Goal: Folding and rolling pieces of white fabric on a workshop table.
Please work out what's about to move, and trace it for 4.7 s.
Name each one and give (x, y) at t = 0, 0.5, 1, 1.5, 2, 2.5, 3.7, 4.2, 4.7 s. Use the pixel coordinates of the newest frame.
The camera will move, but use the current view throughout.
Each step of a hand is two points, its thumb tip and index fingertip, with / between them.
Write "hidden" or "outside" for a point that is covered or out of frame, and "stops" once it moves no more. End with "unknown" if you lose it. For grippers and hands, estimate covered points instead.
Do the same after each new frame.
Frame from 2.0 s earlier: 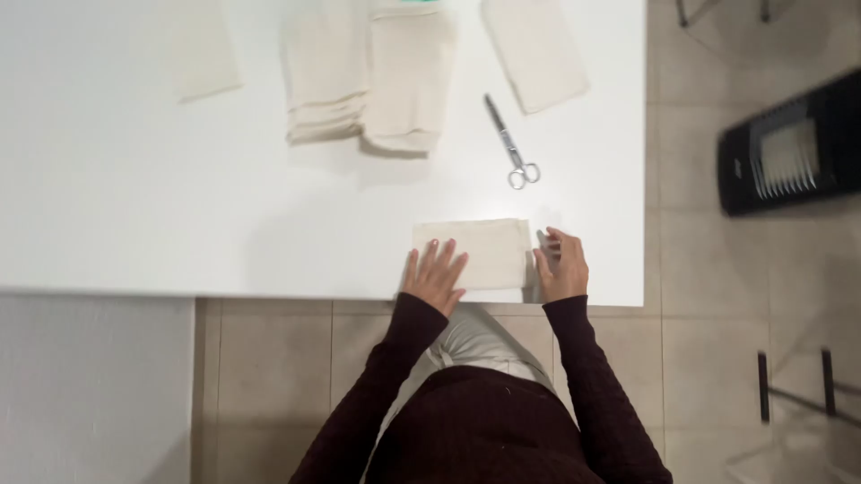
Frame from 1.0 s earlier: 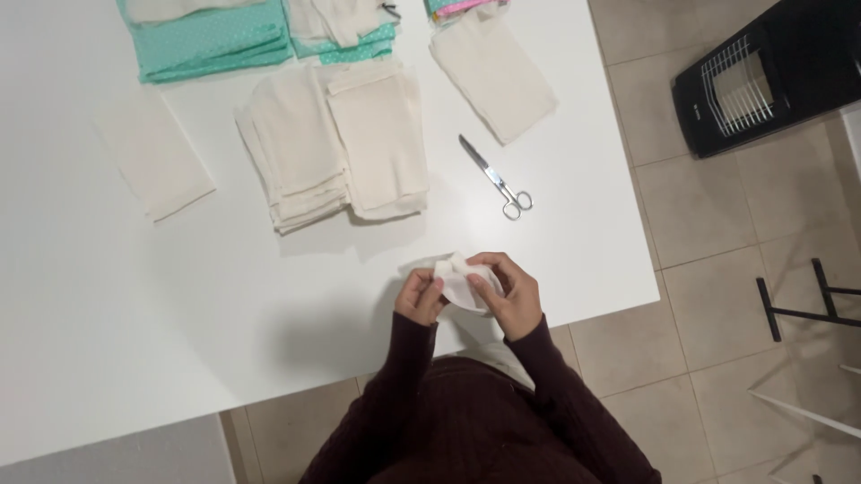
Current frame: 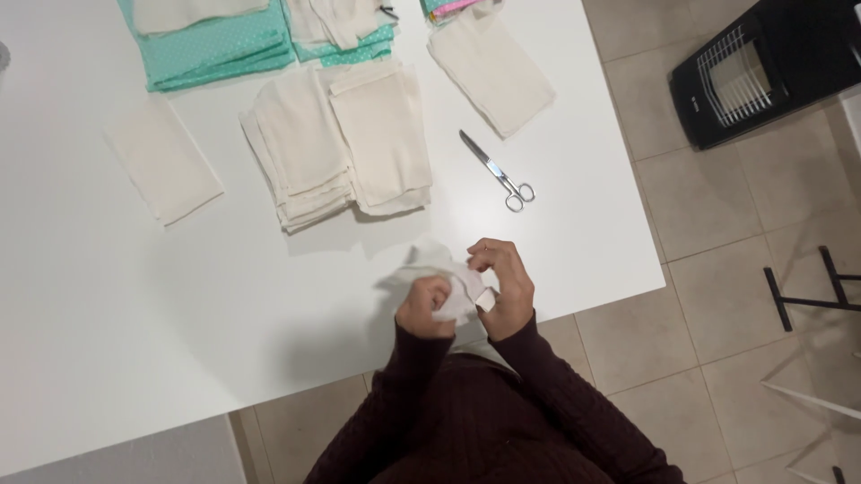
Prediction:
white fabric pouch: (451, 282) (450, 296) (442, 304) (445, 309) (433, 309) (445, 300) (446, 296) (447, 321) (448, 319)
left hand: (459, 290)/(449, 296) (456, 326)/(439, 289) (435, 274)/(419, 268) (450, 282)/(433, 271) (431, 279)/(419, 256) (439, 324)/(434, 329) (430, 291)/(454, 287) (400, 284)/(450, 280) (397, 295)/(455, 290)
right hand: (465, 265)/(470, 266) (462, 276)/(471, 282) (431, 325)/(449, 330) (439, 313)/(447, 314) (432, 342)/(440, 326) (450, 286)/(444, 265) (467, 280)/(453, 269) (502, 347)/(471, 354) (480, 318)/(404, 308)

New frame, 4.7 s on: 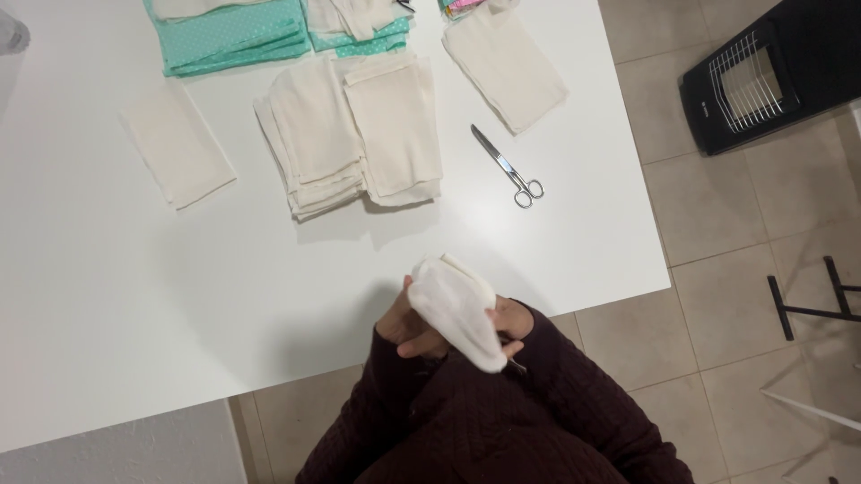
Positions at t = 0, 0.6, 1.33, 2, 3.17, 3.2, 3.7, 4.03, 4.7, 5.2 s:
white fabric pouch: (457, 311) (473, 306) (446, 329) (447, 292) (449, 290) (447, 291) (428, 283) (445, 275) (472, 268) (474, 266)
left hand: (406, 286)/(464, 283) (410, 290)/(448, 277) (412, 295)/(450, 319) (419, 303)/(439, 296) (428, 304)/(427, 301) (410, 295)/(410, 292) (363, 270)/(367, 266) (384, 258)/(385, 256) (468, 272)/(482, 254) (482, 285)/(491, 253)
right hand: (490, 310)/(414, 298) (506, 363)/(479, 367) (516, 363)/(493, 367) (492, 304)/(453, 304) (469, 292)/(447, 292) (472, 286)/(453, 288) (474, 281)/(469, 256) (513, 261)/(505, 247) (510, 266)/(526, 258) (515, 243)/(508, 223)

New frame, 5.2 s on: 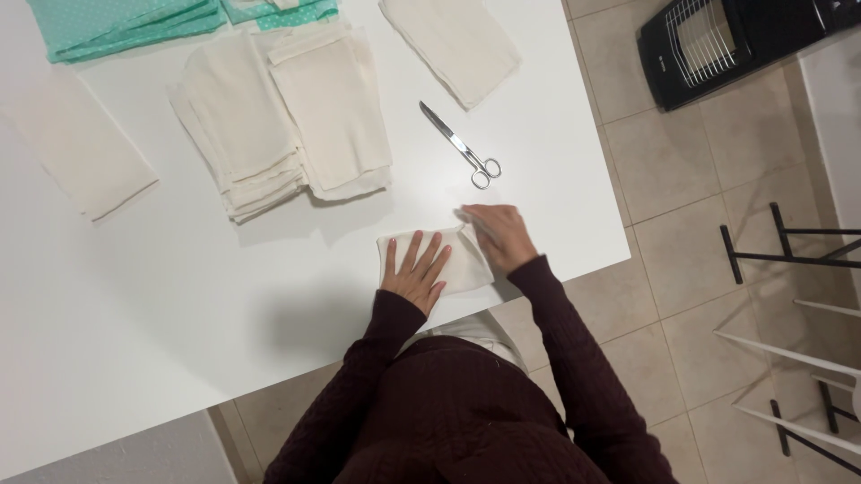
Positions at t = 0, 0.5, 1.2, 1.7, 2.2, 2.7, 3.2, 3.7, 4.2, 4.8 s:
white fabric pouch: (435, 262) (434, 265) (435, 266) (438, 268) (437, 264) (436, 260) (450, 255) (530, 232) stops
white fabric pouch: (330, 114) (330, 114) (330, 114) (330, 114) (330, 114) (330, 114) (330, 114) (329, 121) (384, 270) (380, 252)
left hand: (444, 282)/(451, 248) (442, 283)/(448, 248) (442, 286)/(450, 252) (443, 286)/(452, 253) (451, 283)/(455, 248) (478, 273)/(481, 235) (429, 256)/(438, 226) (356, 166)/(365, 140) (331, 235)/(341, 228) (438, 291)/(427, 282)
right hand: (476, 235)/(467, 214) (477, 234)/(483, 228) (474, 246)/(473, 234) (505, 225)/(507, 213) (518, 241)/(531, 233) (492, 273)/(506, 261) (445, 271)/(448, 231) (512, 230)/(514, 195) (432, 266)/(438, 213) (456, 284)/(448, 258)

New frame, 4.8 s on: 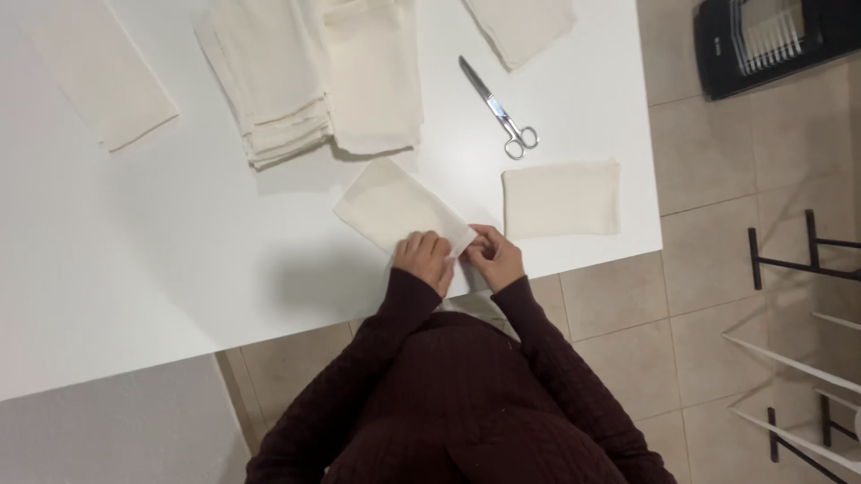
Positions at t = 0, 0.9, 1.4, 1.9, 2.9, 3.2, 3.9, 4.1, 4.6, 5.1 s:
white fabric pouch: (401, 215) (437, 257) (478, 256) (495, 251) (396, 264) (382, 275) (479, 264) (500, 254) (544, 257) (524, 266)
left hand: (456, 261)/(445, 251) (445, 247)/(437, 232) (472, 269)/(462, 257) (488, 232)/(475, 238) (400, 233)/(372, 251) (404, 262)/(384, 224) (458, 279)/(469, 287) (459, 263)/(493, 269) (489, 218)/(467, 309) (530, 309)/(505, 311)
right hand: (474, 257)/(469, 230) (444, 255)/(454, 263) (480, 243)/(495, 249) (492, 240)/(502, 247) (396, 266)/(409, 262) (385, 280)/(386, 280) (474, 241)/(474, 224) (500, 235)/(491, 212) (582, 249)/(531, 240) (544, 235)/(507, 235)

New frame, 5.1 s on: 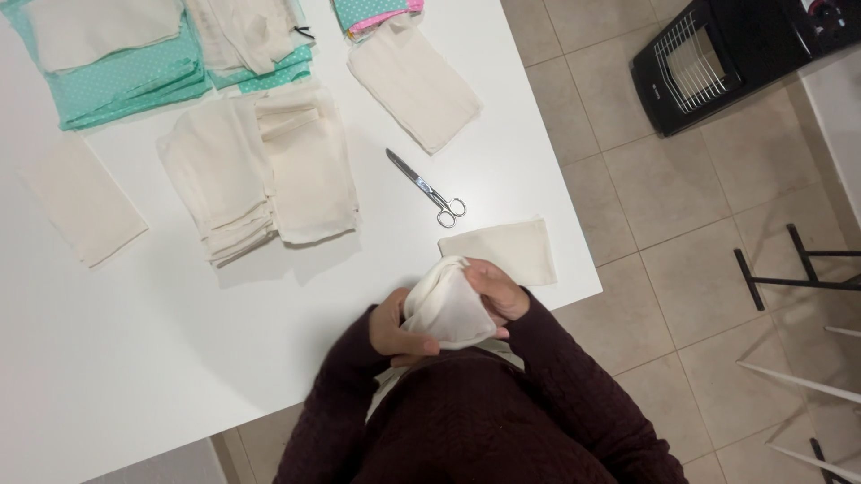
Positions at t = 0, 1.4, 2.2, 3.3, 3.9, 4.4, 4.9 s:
white fabric pouch: (448, 305) (443, 303) (456, 278) (421, 272) (421, 258) (402, 276) (404, 287)
left hand: (446, 344)/(425, 350) (418, 304)/(430, 314) (437, 289)/(436, 287) (388, 271)/(390, 271) (364, 247)/(370, 250) (363, 279)/(353, 281) (362, 289)/(353, 294)
right hand: (476, 273)/(446, 278) (479, 296)/(458, 291) (484, 268)/(449, 260) (440, 282)/(439, 241) (472, 241)/(464, 246) (448, 265)/(453, 253) (440, 254)/(447, 250)

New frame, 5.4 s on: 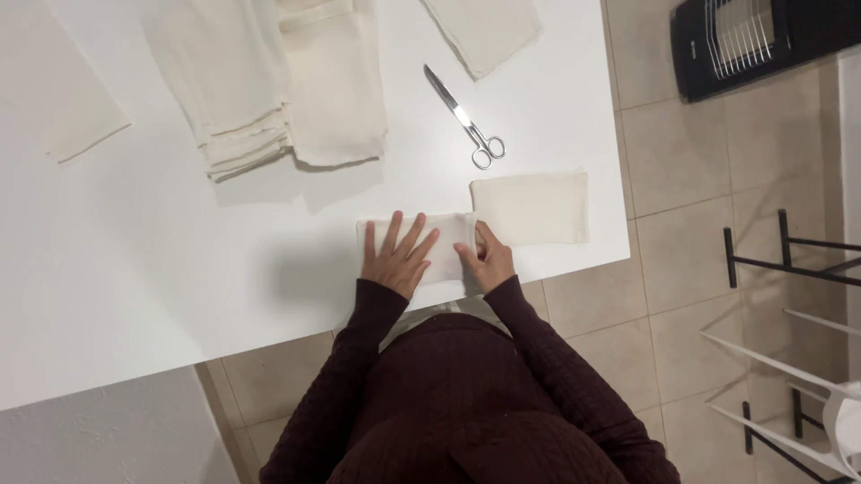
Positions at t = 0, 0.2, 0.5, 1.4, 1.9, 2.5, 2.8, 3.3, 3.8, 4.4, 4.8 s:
white fabric pouch: (416, 249) (416, 248) (410, 248) (413, 245) (414, 254) (548, 209) (554, 203) (559, 196) (553, 203) (567, 218) (565, 224)
white fabric pouch: (334, 91) (334, 91) (334, 91) (334, 91) (334, 91) (334, 91) (334, 91) (334, 91) (334, 91) (344, 90) (386, 170)
left hand: (429, 259)/(441, 231) (426, 265)/(434, 230) (437, 257)/(450, 229) (395, 242)/(379, 206) (383, 263)/(369, 258) (494, 210)/(479, 194) (491, 212)/(498, 185) (514, 221)/(525, 205) (513, 240)/(522, 197) (383, 163)/(393, 127) (417, 228)/(427, 207)
right hand: (455, 246)/(462, 226) (455, 253)/(471, 228) (460, 231)/(464, 230) (461, 237)/(464, 205) (452, 251)/(459, 235) (581, 196)/(582, 201) (588, 190)/(590, 194) (579, 189)/(597, 183) (523, 217)/(538, 176) (531, 210)/(554, 169) (454, 168)/(426, 176)

